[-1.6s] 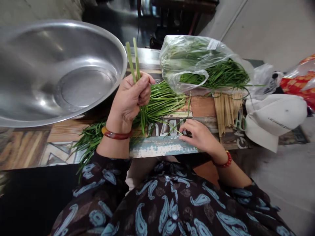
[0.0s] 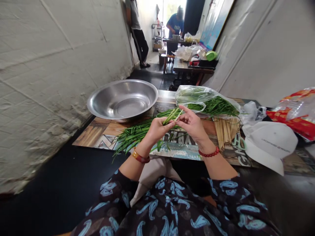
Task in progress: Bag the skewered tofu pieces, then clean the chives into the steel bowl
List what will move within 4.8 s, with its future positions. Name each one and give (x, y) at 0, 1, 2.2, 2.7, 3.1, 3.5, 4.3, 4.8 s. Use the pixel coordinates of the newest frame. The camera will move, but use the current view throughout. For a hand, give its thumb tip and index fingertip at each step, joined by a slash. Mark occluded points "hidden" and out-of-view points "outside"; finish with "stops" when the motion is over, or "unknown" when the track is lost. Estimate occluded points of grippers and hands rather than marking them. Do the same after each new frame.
small bunch of green chives: (162, 126) (168, 126) (164, 127) (166, 127) (172, 130) (154, 148) (158, 162) (154, 162)
left hand: (178, 124)/(176, 125) (176, 125)/(173, 130) (177, 124)/(173, 128) (179, 124)/(175, 127) (180, 130)/(177, 134) (170, 140)/(167, 142) (169, 137)/(172, 144) (167, 144)/(172, 148)
right hand: (175, 121)/(178, 106) (188, 121)/(183, 121) (194, 117)/(193, 118) (192, 121)/(189, 117) (187, 120)/(182, 123) (199, 110)/(181, 88) (183, 128)/(172, 125) (159, 132)/(156, 130)

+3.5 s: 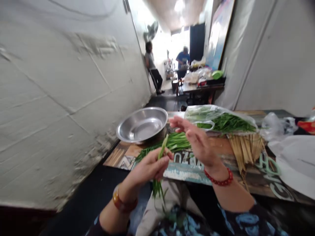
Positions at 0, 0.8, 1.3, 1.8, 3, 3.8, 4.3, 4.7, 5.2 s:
small bunch of green chives: (158, 167) (164, 182) (161, 182) (158, 180) (177, 183) (179, 174) (177, 160) (179, 155) (177, 159)
left hand: (170, 160)/(170, 162) (171, 158)/(176, 164) (170, 164)/(177, 168) (164, 158)/(174, 157) (180, 162)/(185, 160) (185, 160)/(184, 169) (181, 147)/(183, 147) (182, 141)/(183, 144) (179, 142)/(182, 146)
right hand: (183, 136)/(170, 121) (183, 149)/(175, 146) (165, 153)/(164, 152) (163, 155)/(163, 155) (181, 168)/(177, 165) (180, 158)/(176, 147) (174, 165)/(177, 173) (191, 141)/(190, 140) (197, 137)/(198, 139)

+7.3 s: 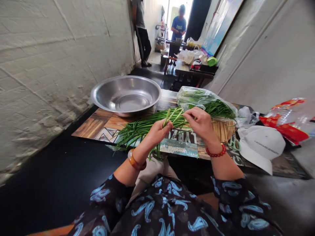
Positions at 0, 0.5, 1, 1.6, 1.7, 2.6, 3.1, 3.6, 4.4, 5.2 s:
small bunch of green chives: (161, 133) (160, 132) (159, 130) (161, 130) (161, 130) (159, 134) (157, 137) (163, 140) (159, 139) (157, 138)
left hand: (174, 123)/(172, 130) (176, 122)/(172, 127) (177, 122)/(171, 129) (177, 123)/(169, 130) (177, 123)/(170, 131) (175, 122)/(174, 127) (171, 125)/(169, 132) (177, 129)/(176, 134) (170, 128)/(167, 133) (167, 125)/(166, 131)
right hand: (186, 114)/(186, 118) (196, 111)/(191, 110) (178, 124)/(177, 125) (179, 121)/(179, 121) (179, 121)/(179, 121) (185, 119)/(180, 117) (196, 114)/(193, 117) (178, 120)/(175, 121) (192, 127)/(191, 127) (183, 120)/(183, 121)

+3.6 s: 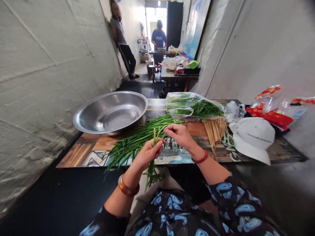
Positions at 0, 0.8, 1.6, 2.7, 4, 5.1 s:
small bunch of green chives: (153, 155) (149, 155) (148, 153) (149, 144) (149, 138) (147, 143)
left hand: (165, 141)/(166, 145) (158, 141)/(157, 145) (155, 138)/(156, 144) (162, 131)/(158, 135) (165, 132)/(159, 136) (161, 131)/(158, 136)
right hand: (165, 130)/(164, 132) (184, 132)/(184, 133) (174, 127)/(174, 128) (182, 120)/(179, 118) (172, 123)/(172, 125) (163, 120)/(164, 125)

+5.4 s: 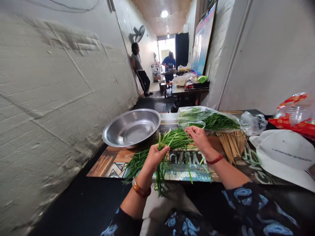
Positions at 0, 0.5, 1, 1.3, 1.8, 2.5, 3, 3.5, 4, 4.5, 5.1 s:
small bunch of green chives: (160, 161) (161, 159) (163, 161) (163, 160) (168, 153) (172, 141) (175, 136) (173, 139) stops
left hand: (171, 145)/(169, 150) (173, 145)/(171, 151) (174, 149)/(170, 154) (175, 149)/(171, 154) (179, 140)/(175, 147) (180, 126)/(179, 128) (182, 126)/(181, 130) (179, 127)/(179, 132) (180, 127)/(180, 131) (181, 127)/(180, 130) (179, 128)/(176, 133)
right hand: (186, 127)/(185, 132) (189, 153)/(187, 154) (179, 143)/(177, 142) (180, 141)/(181, 144) (195, 122)/(194, 125) (184, 125)/(183, 128) (179, 131)/(181, 134) stops

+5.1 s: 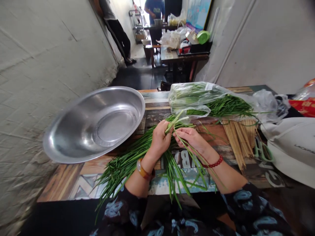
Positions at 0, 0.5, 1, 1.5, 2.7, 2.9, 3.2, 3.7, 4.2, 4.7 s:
small bunch of green chives: (167, 146) (161, 146) (165, 146) (161, 141) (168, 148) (169, 146) (169, 147) (167, 149) (167, 147) (171, 146)
single green chive stalk: (194, 157) (190, 153) (186, 156) (186, 150) hidden hidden hidden hidden hidden hidden
left hand: (173, 126)/(169, 135) (169, 123)/(165, 131) (172, 126)/(170, 132) (165, 121)/(164, 129) (181, 130)/(180, 137) (181, 130)/(181, 137) (182, 131)/(180, 139) (180, 130)/(178, 139) (180, 131)/(178, 136) (184, 132)/(181, 138)
right hand: (175, 133)/(174, 137) (175, 130)/(174, 135) (171, 134)/(171, 139) (176, 130)/(173, 133) (201, 112)/(197, 118) (184, 122)/(182, 125) (186, 120)/(186, 122) (189, 120)/(187, 121) (204, 112)/(203, 119) (198, 115)/(196, 117)

